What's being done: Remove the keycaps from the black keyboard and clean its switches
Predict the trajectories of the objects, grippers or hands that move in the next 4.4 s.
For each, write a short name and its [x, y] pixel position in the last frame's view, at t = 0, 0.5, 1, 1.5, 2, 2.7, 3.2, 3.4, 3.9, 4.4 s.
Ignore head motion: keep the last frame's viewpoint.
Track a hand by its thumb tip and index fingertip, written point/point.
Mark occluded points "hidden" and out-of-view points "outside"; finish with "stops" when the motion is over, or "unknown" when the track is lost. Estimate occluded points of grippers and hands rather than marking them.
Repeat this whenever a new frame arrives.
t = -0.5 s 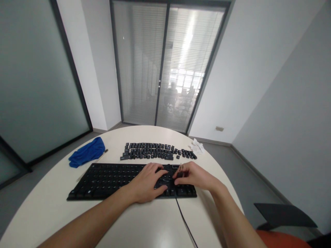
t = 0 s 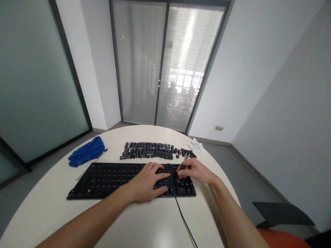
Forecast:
wire keycap puller: [183, 167] [175, 165] [174, 166] [179, 162] [170, 166] [184, 157] [186, 157] [186, 157] [191, 155] [195, 153]
black keycap: [178, 181] [163, 170] [161, 170] [161, 172] [161, 167] [178, 157] [181, 160] [181, 160] [184, 158] [184, 157]
left hand: [166, 189]/[172, 176] [165, 180]/[166, 172] [162, 179]/[165, 170] [162, 178]/[163, 174] [163, 170]/[159, 165] [162, 168]/[162, 169] [163, 179]/[164, 178] stops
right hand: [178, 173]/[176, 174] [167, 168]/[166, 167] [165, 168]/[164, 168] [174, 158]/[174, 161] [166, 168]/[163, 168] [179, 158]/[180, 159] [181, 159]/[182, 161] [181, 160]/[182, 162] [186, 159]/[188, 162] [194, 147]/[189, 155]

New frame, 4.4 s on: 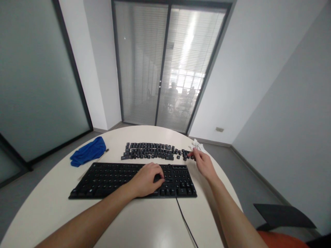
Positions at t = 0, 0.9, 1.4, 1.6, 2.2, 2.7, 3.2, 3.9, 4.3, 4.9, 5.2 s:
wire keycap puller: [195, 154] [183, 171] [182, 171] [183, 170] [177, 166] [177, 167] [176, 166] [178, 164] [171, 170] [199, 155] [197, 158]
black keycap: hidden hidden [179, 184] [179, 183] [162, 171] [161, 170] [161, 170] [161, 168] [163, 171] [192, 156] [190, 160]
left hand: [163, 180]/[163, 180] [162, 182]/[157, 179] [163, 181]/[158, 179] [163, 181]/[158, 179] [164, 176]/[162, 172] [161, 173]/[162, 170] [160, 177]/[164, 167] [162, 171]/[163, 168] [162, 171]/[161, 163] [162, 171]/[162, 166] [162, 172]/[162, 168]
right hand: [194, 148]/[189, 156] [173, 176]/[182, 177] [177, 170]/[181, 170] [178, 167]/[183, 168] [169, 167]/[174, 167] [169, 168]/[169, 168] [168, 166]/[168, 168] [178, 156]/[172, 162] [165, 174]/[162, 170] [192, 157]/[192, 154] [193, 162]/[192, 159]

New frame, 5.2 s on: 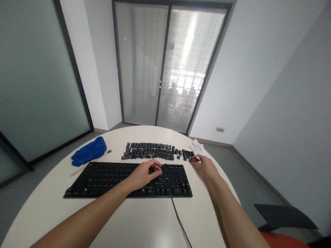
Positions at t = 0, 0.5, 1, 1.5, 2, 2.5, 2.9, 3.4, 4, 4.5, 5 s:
wire keycap puller: [197, 158] [197, 158] [201, 153] [185, 170] [183, 170] [182, 172] [186, 172] [183, 166] [174, 165] stops
black keycap: hidden hidden hidden hidden hidden hidden [183, 186] [173, 174] [162, 168] stops
left hand: [161, 172]/[162, 168] [161, 173]/[162, 168] [164, 185]/[166, 172] [165, 194]/[169, 181] [165, 194]/[168, 181] [164, 194]/[168, 181] [163, 194]/[168, 181] [163, 182]/[165, 173] [160, 172]/[162, 167] [161, 173]/[163, 167] [162, 175]/[166, 173]
right hand: [193, 162]/[192, 159] [192, 161]/[191, 159] [200, 147]/[194, 154] [183, 158]/[182, 171] [176, 167]/[180, 179] [173, 174]/[176, 182] [181, 158]/[182, 174] [181, 154]/[178, 165] [170, 166]/[168, 165] [167, 165]/[166, 164] [167, 164]/[167, 164]

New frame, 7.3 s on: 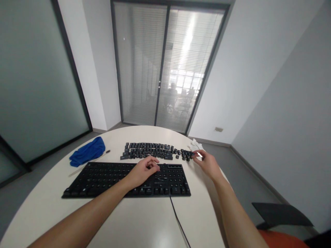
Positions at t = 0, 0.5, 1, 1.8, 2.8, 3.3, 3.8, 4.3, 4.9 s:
black keyboard: [129, 180] [129, 180] [129, 180] [129, 180] [175, 187] [175, 186] [180, 183] stops
wire keycap puller: [198, 154] [198, 159] [197, 159] [170, 164] [202, 180] [156, 167] [141, 175] [144, 173] [139, 175]
left hand: [159, 167]/[159, 164] [159, 167]/[159, 165] [159, 168]/[160, 167] [155, 171]/[160, 172] [138, 174]/[143, 171] [125, 185]/[137, 171] [132, 181]/[141, 171] [128, 182]/[141, 169] [128, 182]/[140, 170]
right hand: [193, 157]/[193, 154] [195, 161]/[193, 160] [194, 161]/[193, 159] [168, 164]/[165, 167] [198, 183]/[191, 181] [151, 157]/[150, 170] [129, 177]/[135, 178] [134, 170]/[138, 178] [131, 174]/[133, 183]

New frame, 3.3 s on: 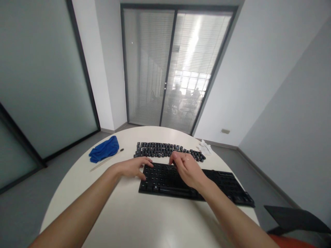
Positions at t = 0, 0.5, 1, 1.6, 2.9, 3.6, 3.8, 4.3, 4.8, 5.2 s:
wire keycap puller: [176, 163] [160, 171] [163, 169] [158, 171] [151, 175] [155, 169] [157, 165] [172, 158] stops
black keycap: hidden hidden hidden hidden hidden [147, 182] [150, 180] [160, 163] stops
left hand: [144, 180]/[154, 168] [150, 176]/[158, 168] [147, 177]/[157, 166] [147, 177]/[157, 167] [147, 176]/[156, 167] [148, 178]/[156, 168] [147, 177]/[157, 170] [159, 167]/[159, 161] [163, 166]/[164, 162] [163, 165]/[163, 161]
right hand: [172, 154]/[170, 166] [150, 172]/[155, 174] [155, 166]/[157, 173] [151, 170]/[153, 178] [144, 180]/[143, 182] [148, 174]/[149, 181] [149, 168]/[150, 174] [166, 154]/[164, 158] [171, 155]/[170, 154] [173, 157]/[174, 156]

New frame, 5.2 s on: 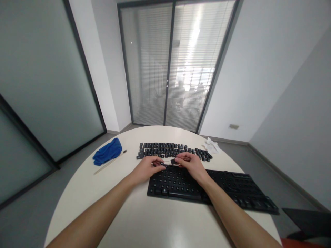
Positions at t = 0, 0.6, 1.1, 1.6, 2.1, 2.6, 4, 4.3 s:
wire keycap puller: [174, 162] [173, 163] [171, 163] [171, 163] [169, 167] [171, 171] [170, 164] [171, 162]
black keycap: [161, 165] [161, 165] [160, 165] [161, 165] [159, 167] [154, 166] [141, 159] [138, 160]
left hand: [165, 168]/[165, 164] [164, 168]/[166, 165] [163, 167]/[164, 168] [165, 169]/[168, 165] [162, 163]/[164, 164] [154, 168]/[158, 165] [143, 166]/[146, 163] [148, 190]/[154, 177]
right hand: [175, 159]/[177, 158] [174, 160]/[175, 159] [172, 161]/[173, 160] [172, 162]/[172, 161] [171, 167]/[171, 166] [168, 171]/[169, 169] [174, 163]/[173, 160] [176, 158]/[174, 158]

